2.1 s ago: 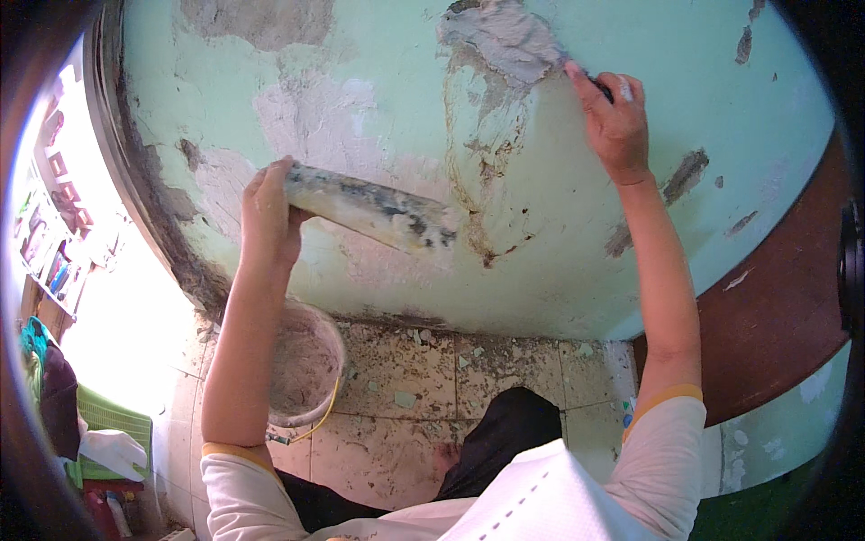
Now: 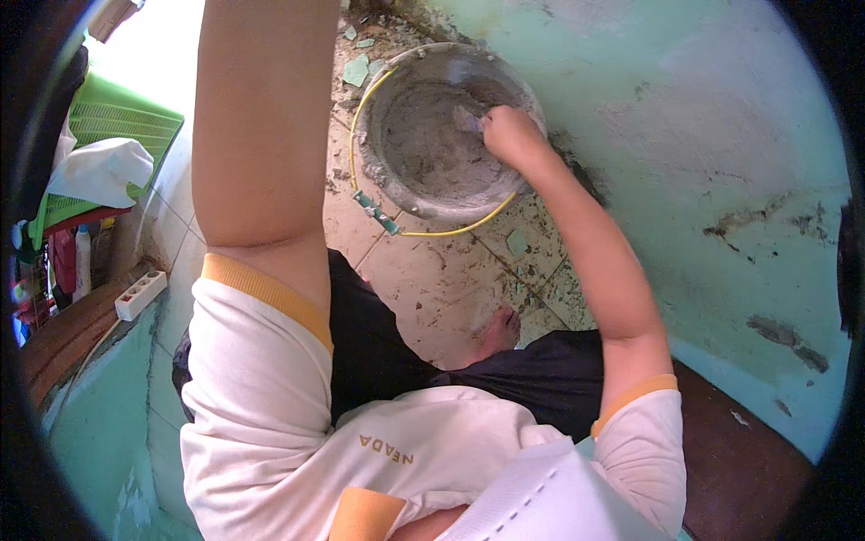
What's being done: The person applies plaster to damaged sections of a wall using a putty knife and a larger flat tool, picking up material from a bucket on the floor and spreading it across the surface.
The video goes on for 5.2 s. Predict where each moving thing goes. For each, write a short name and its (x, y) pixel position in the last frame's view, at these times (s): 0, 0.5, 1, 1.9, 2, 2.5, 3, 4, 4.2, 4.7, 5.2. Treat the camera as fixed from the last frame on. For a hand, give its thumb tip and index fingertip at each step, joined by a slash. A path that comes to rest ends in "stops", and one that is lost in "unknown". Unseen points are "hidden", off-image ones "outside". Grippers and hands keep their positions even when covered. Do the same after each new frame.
putty knife with dark handle: (472, 122) (432, 134) (462, 126) hidden hidden hidden hidden hidden hidden (843, 276) (826, 262)
right hand: (483, 125)/(490, 128) (439, 133)/(445, 139) (502, 134)/(494, 142) unknown

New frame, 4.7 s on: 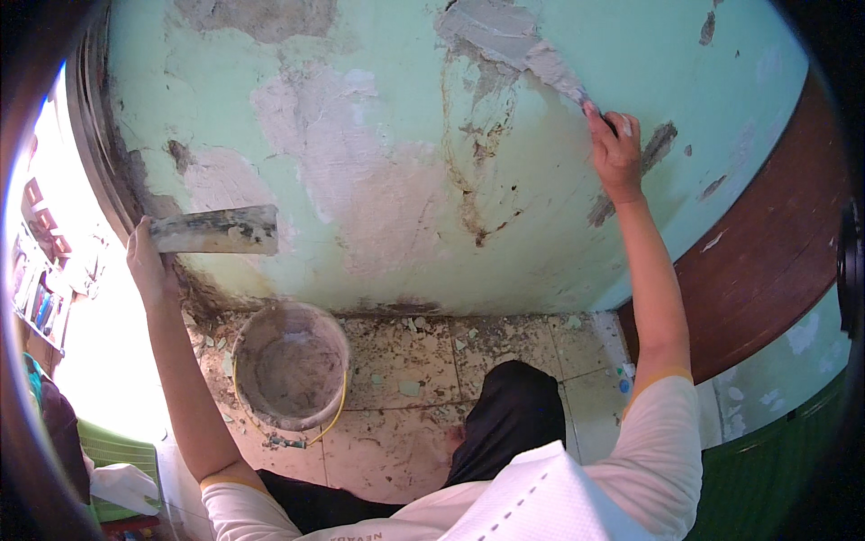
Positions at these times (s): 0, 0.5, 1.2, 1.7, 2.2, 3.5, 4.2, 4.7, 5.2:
putty knife with dark handle: (570, 89) (547, 115) (511, 113) (561, 103) (583, 94) (506, 13) (566, 7) outside (561, 14)
long flat plaster-stained smoothing blade: (214, 231) (219, 228) (214, 232) (219, 233) (224, 232) (236, 227) stops
left hand: (146, 219)/(153, 215) (150, 216)/(157, 212) (147, 217)/(154, 214) (151, 216)/(158, 214) (155, 214)/(162, 213) (165, 205)/(175, 208) stops
right hand: (596, 127)/(586, 103) (549, 158)/(552, 130) (515, 164)/(522, 133) (569, 145)/(570, 121) (585, 135)/(586, 113) (546, 14)/(553, 22) (602, 12)/(613, 21) (600, 4)/(611, 14) (599, 12)/(613, 18)

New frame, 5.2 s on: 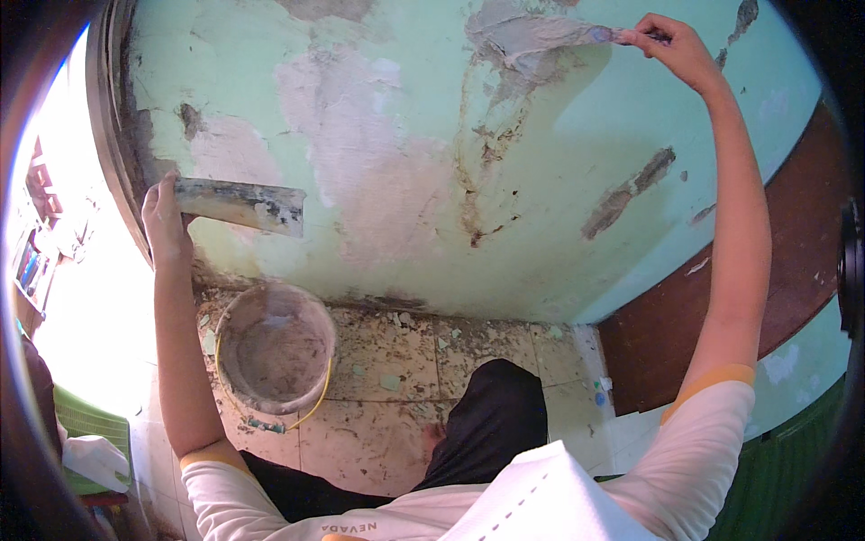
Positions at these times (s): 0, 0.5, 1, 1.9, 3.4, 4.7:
putty knife with dark handle: (589, 34) (570, 28) (579, 85) (521, 102) (566, 123) (494, 182)
long flat plaster-stained smoothing blade: (238, 204) (237, 202) (238, 203) (239, 206) (240, 206) (316, 196)
left hand: (170, 170)/(180, 175) (168, 170)/(178, 175) (168, 172)/(177, 174) (171, 174)/(180, 176) (174, 175)/(181, 178) (236, 176)/(249, 180)
right hand: (627, 37)/(638, 44) (614, 33)/(622, 40) (607, 112)/(608, 122) (529, 139)/(522, 149) (580, 152)/(576, 161) (499, 219)/(497, 235)

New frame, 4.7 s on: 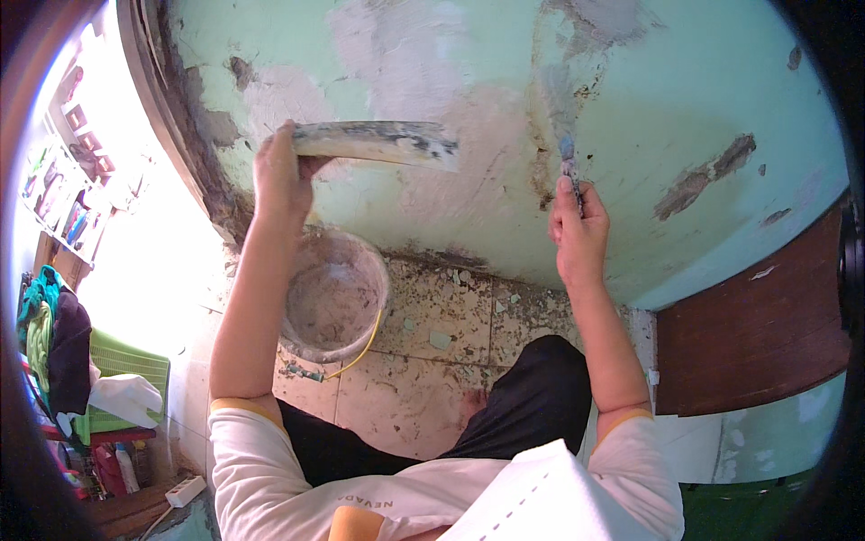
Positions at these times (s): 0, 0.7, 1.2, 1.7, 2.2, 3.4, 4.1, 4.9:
putty knife with dark handle: (566, 139) (653, 141) (726, 85) (738, 75) (698, 72) (408, 239) (375, 256) (498, 254)
long flat plaster-stained smoothing blade: (374, 142) (500, 130) (568, 14) outside (607, 5) (322, 213) (300, 298) (410, 273)
plaster bucket with yellow handle: (328, 293) (328, 293) (328, 293) (328, 293) (328, 293) (328, 293) (328, 296) (430, 294)
left hand: (288, 121)/(303, 125) (404, 105)/(413, 113) outside outside outside (288, 161)/(279, 169) (289, 293)/(283, 283) (394, 258)/(386, 258)
right hand: (570, 179)/(566, 197) (596, 150)/(583, 161) (658, 70)/(644, 76) (669, 49)/(661, 54) (628, 54)/(618, 59) (369, 258)/(367, 275) (384, 290)/(400, 284) (510, 277)/(523, 274)

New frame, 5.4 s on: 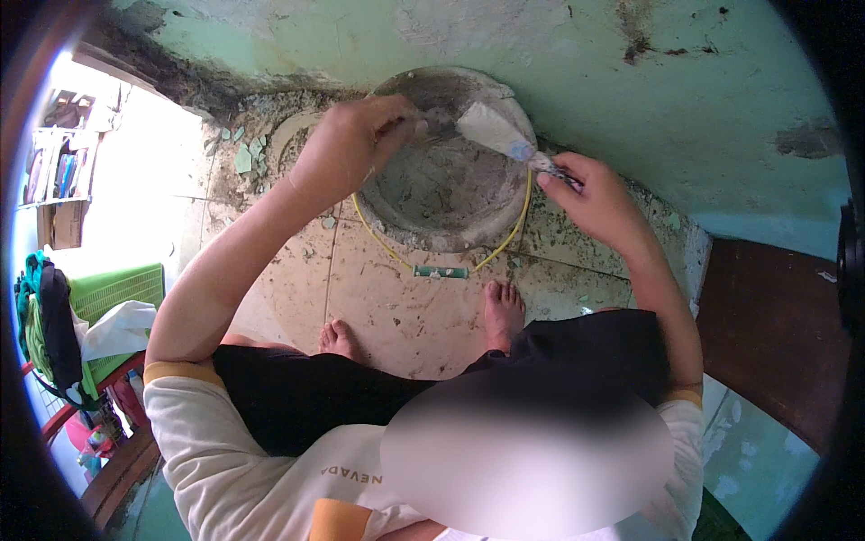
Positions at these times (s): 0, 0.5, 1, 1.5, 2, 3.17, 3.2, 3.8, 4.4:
putty knife with dark handle: (515, 146) (570, 134) (539, 119) (529, 133) (654, 46) hidden hidden hidden hidden
long flat plaster-stained smoothing blade: (430, 126) (432, 166) (425, 161) (424, 139) (435, 145) (427, 165) stops
left hand: (412, 126)/(404, 116) (411, 174)/(414, 164) (400, 179)/(404, 167) (398, 159)/(406, 149) (396, 156)/(415, 146) (410, 164)/(414, 149) stops
right hand: (548, 178)/(557, 165) (581, 163)/(590, 148) (564, 158)/(563, 128) (560, 166)/(561, 152) (676, 118)/(684, 89) unknown

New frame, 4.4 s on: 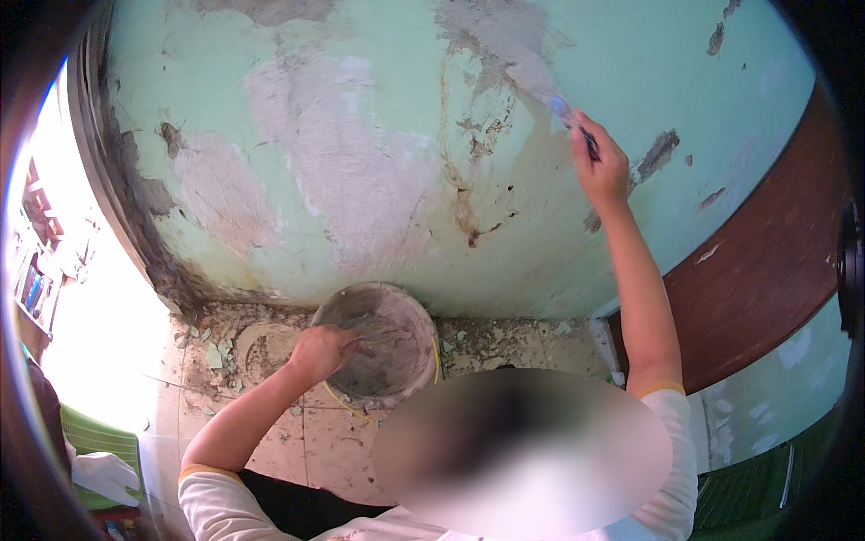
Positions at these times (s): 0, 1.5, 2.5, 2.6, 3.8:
putty knife with dark handle: (556, 103) (535, 76) hidden hidden hidden
right hand: (576, 128)/(579, 110) (535, 118)/(546, 101) outside outside outside

